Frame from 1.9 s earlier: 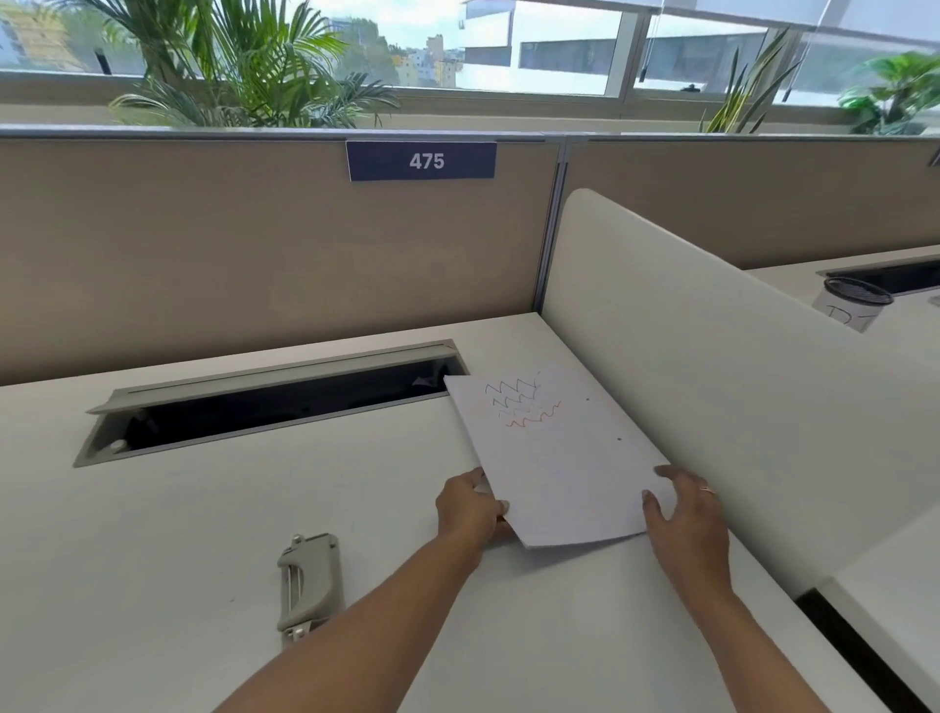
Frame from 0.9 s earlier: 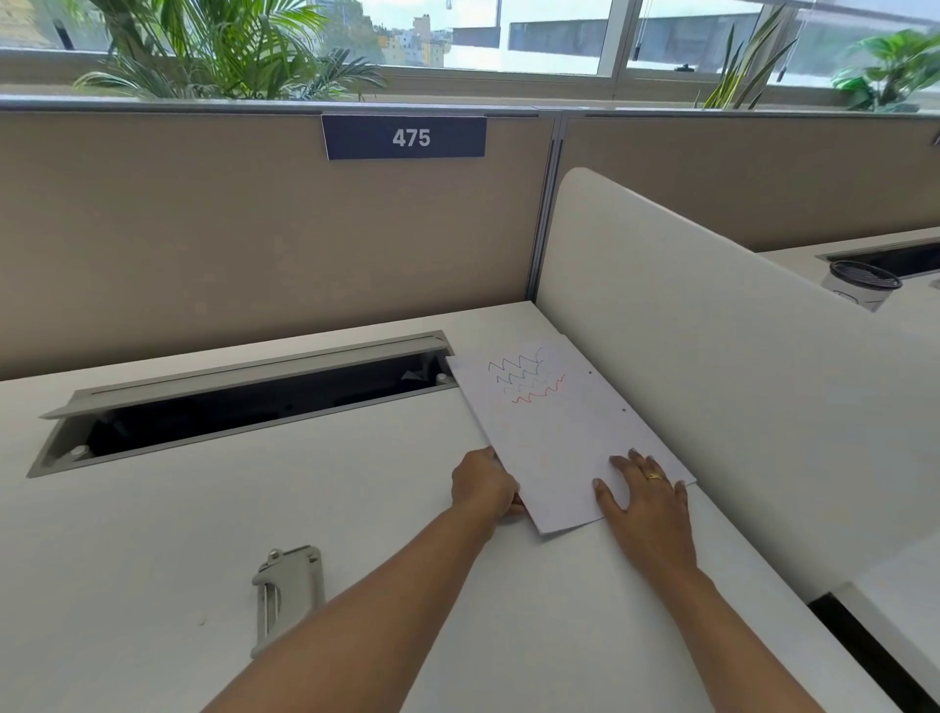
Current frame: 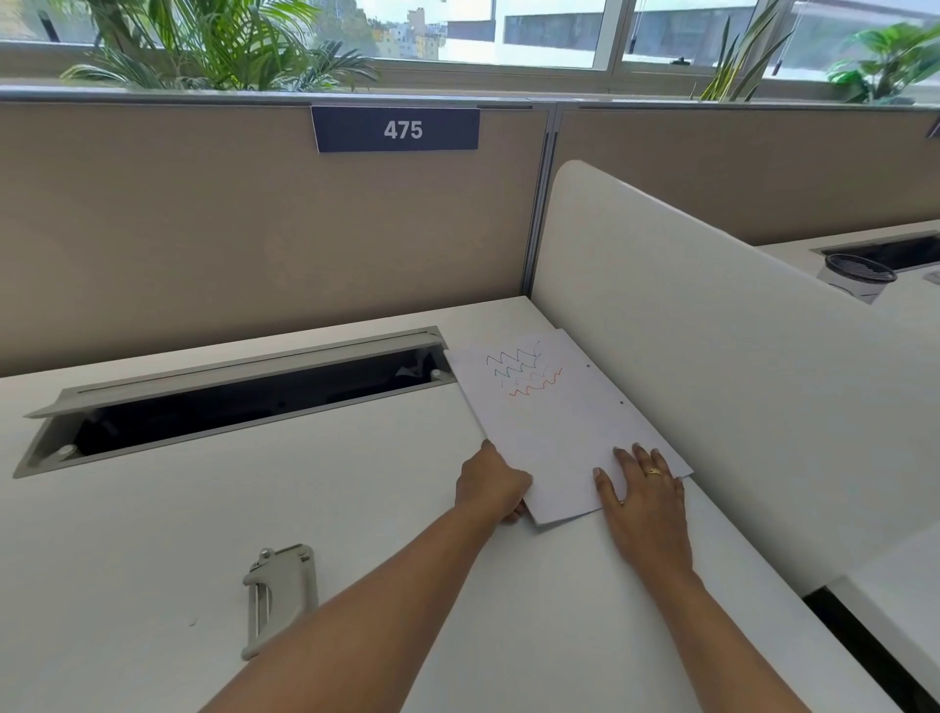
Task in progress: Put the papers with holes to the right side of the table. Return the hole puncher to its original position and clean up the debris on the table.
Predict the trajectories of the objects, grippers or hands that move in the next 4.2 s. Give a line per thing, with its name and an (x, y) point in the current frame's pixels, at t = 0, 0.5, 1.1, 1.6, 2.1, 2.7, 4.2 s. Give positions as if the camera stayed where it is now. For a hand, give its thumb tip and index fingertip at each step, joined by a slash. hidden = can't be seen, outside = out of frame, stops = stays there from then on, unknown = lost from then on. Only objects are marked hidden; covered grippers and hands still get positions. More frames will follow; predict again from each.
gray hole puncher: (279, 595) (279, 595) (279, 595) (279, 595) (279, 595) (260, 584) (407, 559)
left hand: (521, 478)/(512, 460) (520, 505)/(484, 463) (434, 638)/(422, 605) outside outside outside outside
right hand: (601, 470)/(618, 447) (602, 495)/(618, 467) (500, 605)/(529, 549) outside/(358, 684) (262, 667)/(325, 616) (260, 623)/(266, 618) (415, 564)/(431, 561)

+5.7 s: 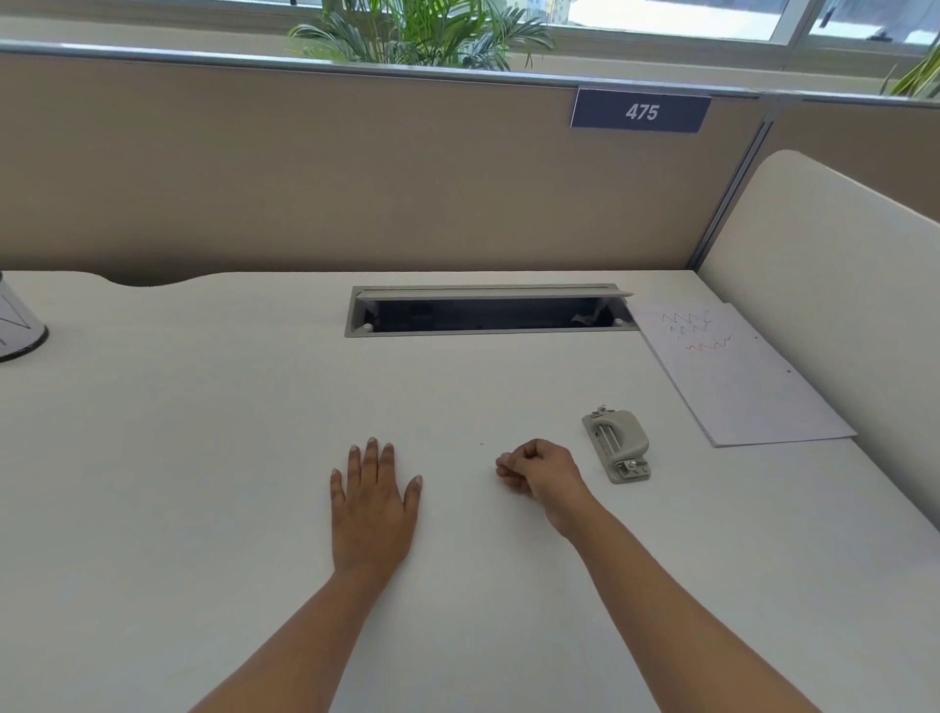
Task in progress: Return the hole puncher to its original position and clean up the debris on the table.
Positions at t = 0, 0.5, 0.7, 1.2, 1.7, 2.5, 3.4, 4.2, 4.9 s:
left hand: (413, 473)/(383, 435) (416, 470)/(383, 437) (414, 478)/(383, 437) (415, 470)/(382, 438) (410, 474)/(382, 438) (201, 488)/(176, 456) outside outside outside
right hand: (503, 459)/(513, 462) (484, 449)/(484, 437) (478, 446)/(484, 442) (482, 442)/(489, 445) (499, 443)/(485, 442) (330, 496)/(330, 487) outside outside outside

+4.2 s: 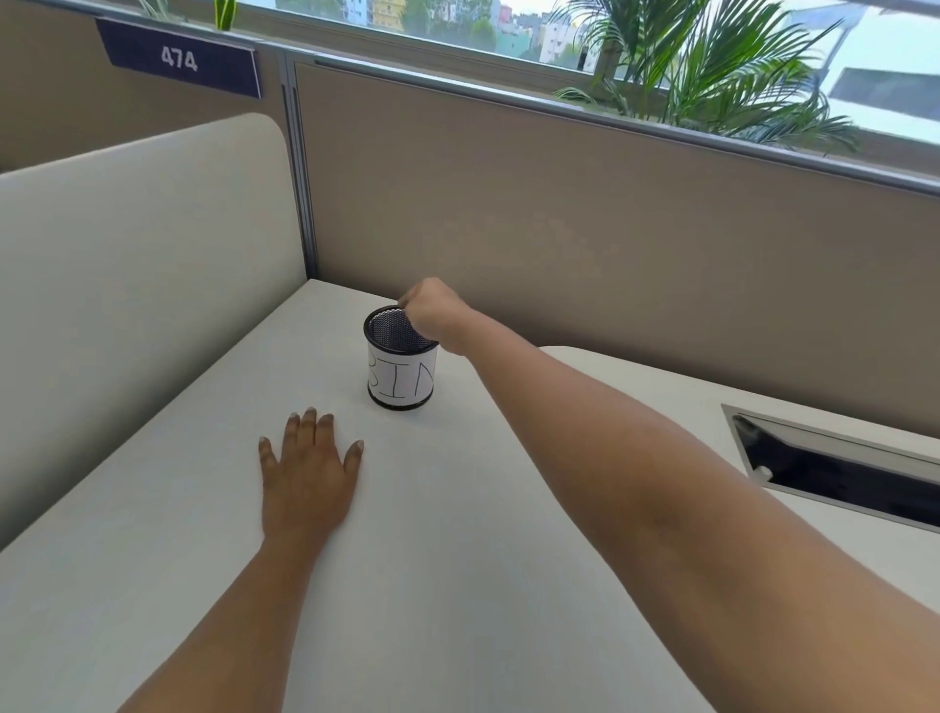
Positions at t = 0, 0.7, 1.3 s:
right hand: (420, 314)/(404, 323) (416, 309)/(397, 306) (391, 321)/(394, 310)

